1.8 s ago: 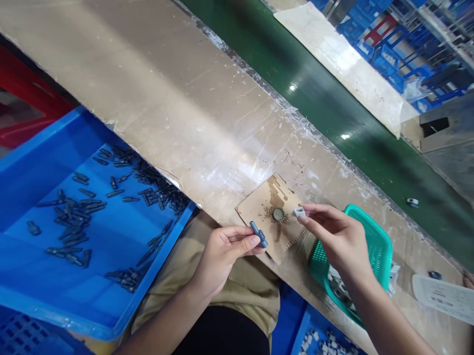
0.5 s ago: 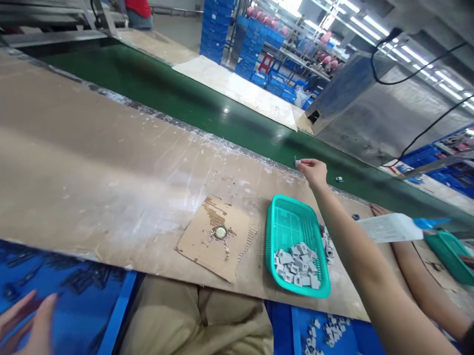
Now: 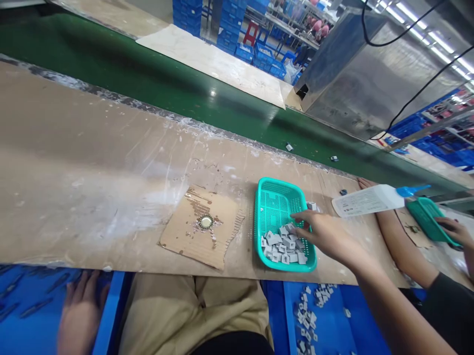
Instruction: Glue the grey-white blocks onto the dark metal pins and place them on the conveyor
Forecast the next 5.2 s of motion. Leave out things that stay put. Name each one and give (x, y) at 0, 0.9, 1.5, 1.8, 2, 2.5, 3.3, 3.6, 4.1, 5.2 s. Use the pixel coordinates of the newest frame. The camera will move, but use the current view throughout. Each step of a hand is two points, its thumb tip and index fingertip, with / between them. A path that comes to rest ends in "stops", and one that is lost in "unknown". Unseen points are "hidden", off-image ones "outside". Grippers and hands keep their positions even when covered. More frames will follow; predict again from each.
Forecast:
grey-white block: hidden (279, 224) (193, 232) (190, 234) (191, 233) (183, 253) (204, 229) (277, 142) (296, 170) (296, 170)
dark metal pin: hidden hidden (64, 327) (86, 343) (102, 341) (161, 275) (200, 232) (273, 142) (294, 170) (294, 170)
left hand: (109, 282)/(106, 266) (103, 282)/(98, 293) (88, 320)/(82, 325) (101, 336)/(112, 319) (123, 332)/(132, 319) (189, 268)/(187, 264) (195, 253)/(196, 250) unknown
right hand: (293, 225)/(289, 221) (277, 226)/(273, 217) (209, 228)/(202, 221) (208, 230)/(203, 223) (209, 229)/(205, 222) (212, 246)/(212, 227) (221, 221)/(224, 203) (276, 143)/(278, 140) (290, 193)/(285, 189) (297, 225)/(289, 214)

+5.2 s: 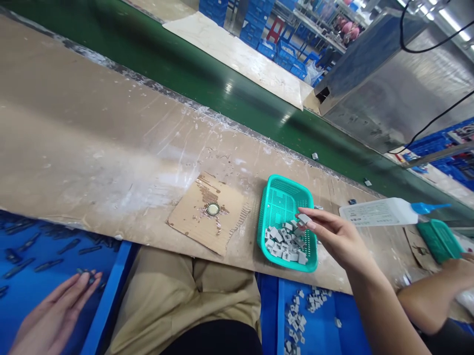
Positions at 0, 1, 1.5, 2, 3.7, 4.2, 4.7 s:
grey-white block: (303, 219) (205, 213) (205, 214) (206, 228) (303, 155) stops
dark metal pin: hidden (203, 252) (205, 250) (212, 247) (300, 154) stops
right hand: (303, 222)/(296, 212) (219, 214)/(224, 214) (219, 216)/(223, 216) (213, 235)/(232, 223) (302, 147)/(309, 144) (297, 226)/(284, 221) (303, 210)/(298, 200)

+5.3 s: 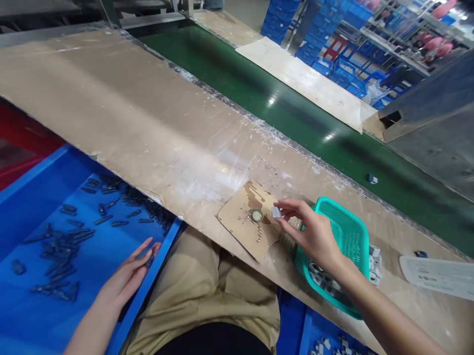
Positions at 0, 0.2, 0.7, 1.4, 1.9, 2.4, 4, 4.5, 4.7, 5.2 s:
grey-white block: (277, 211) (260, 213) (253, 215) (265, 216) (278, 257) (281, 261) (398, 198) stops
dark metal pin: (153, 250) (154, 249) (142, 269) (185, 252) (263, 258) (273, 265) (396, 197) stops
left hand: (154, 257)/(153, 238) (158, 253)/(152, 241) (144, 271)/(147, 265) (181, 253)/(184, 249) (254, 261)/(259, 265) (260, 273)/(277, 272) unknown
right hand: (279, 218)/(278, 205) (267, 220)/(266, 200) (264, 221)/(264, 205) (275, 227)/(284, 209) (282, 259)/(306, 263) (284, 269)/(310, 267) (357, 242)/(344, 232) (338, 252)/(329, 249) (335, 249)/(327, 250) (339, 248)/(329, 240)

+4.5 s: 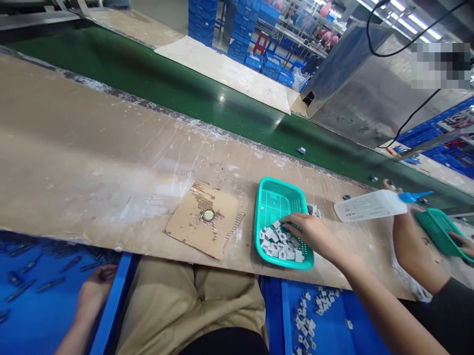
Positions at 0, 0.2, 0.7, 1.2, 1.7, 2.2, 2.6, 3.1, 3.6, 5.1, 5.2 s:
grey-white block: hidden hidden hidden (274, 216) (202, 220) (191, 223) (190, 225) (187, 227) (171, 267) (253, 163) (278, 146)
dark metal pin: hidden hidden hidden (93, 280) (80, 284) (103, 299) (129, 294) (140, 285) (154, 279) (248, 165) (275, 146)
right hand: (285, 224)/(279, 224) (282, 222)/(278, 225) (283, 221)/(276, 217) (278, 215)/(272, 210) (220, 220)/(216, 211) (212, 221)/(221, 220) (212, 222)/(221, 221) (215, 229)/(223, 224) (214, 266)/(228, 257) (257, 167)/(269, 163) (278, 148)/(286, 144)

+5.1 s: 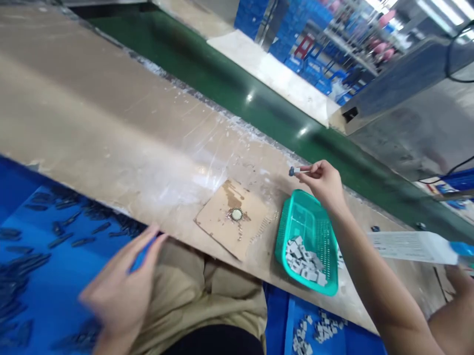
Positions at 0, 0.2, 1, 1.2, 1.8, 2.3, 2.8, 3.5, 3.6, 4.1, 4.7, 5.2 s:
grey-white block: (297, 171) (320, 158) (340, 173) (340, 173) (340, 173) (340, 173) (340, 173) (340, 173) (340, 173) hidden hidden hidden
dark metal pin: (292, 172) (317, 157) (338, 175) (338, 175) (338, 175) (338, 175) (338, 175) (338, 175) (338, 175) (338, 175) hidden hidden
grey-white block: hidden hidden hidden hidden (313, 230) (241, 216) (231, 218) (233, 218) (227, 231) (216, 268) (221, 266) (221, 274)
dark metal pin: hidden hidden hidden hidden (130, 249) (105, 255) (146, 264) (169, 266) (179, 264) (210, 272) (210, 273) (209, 277)
right hand: (296, 175)/(311, 174) (317, 160)/(329, 157) (309, 241)/(292, 236) (307, 239)/(299, 235) (307, 236)/(304, 222) (244, 221)/(248, 206) (237, 223)/(241, 214) (239, 227)/(246, 208) (235, 240)/(246, 219) (229, 280)/(238, 252) (234, 279)/(245, 247) (241, 275)/(239, 270)

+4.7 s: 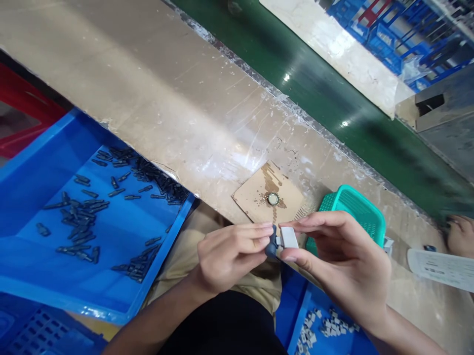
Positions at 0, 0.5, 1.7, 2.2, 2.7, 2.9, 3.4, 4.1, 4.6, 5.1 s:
grey-white block: (289, 238) (294, 245) (390, 149) (412, 161) (412, 161) (412, 161) (385, 155) (395, 178) stops
dark metal pin: (272, 243) (277, 246) (384, 151) (407, 158) (407, 158) (407, 158) (379, 156) (391, 178) stops
grey-white block: hidden hidden hidden hidden hidden (362, 219) (347, 208) (320, 189) (275, 199) (274, 199)
dark metal pin: hidden hidden hidden hidden hidden (163, 214) (162, 214) (163, 207) (207, 234) (214, 236)
left hand: (268, 250)/(274, 248) (278, 247)/(275, 240) (163, 212)/(158, 197) unknown
right hand: (285, 254)/(303, 227) (294, 253)/(301, 247) (385, 147)/(398, 142) (360, 236)/(348, 227) (335, 237)/(324, 231) (363, 219)/(354, 214) (392, 145)/(382, 148) (323, 193)/(314, 184) (279, 202)/(276, 194) (278, 201)/(274, 196)

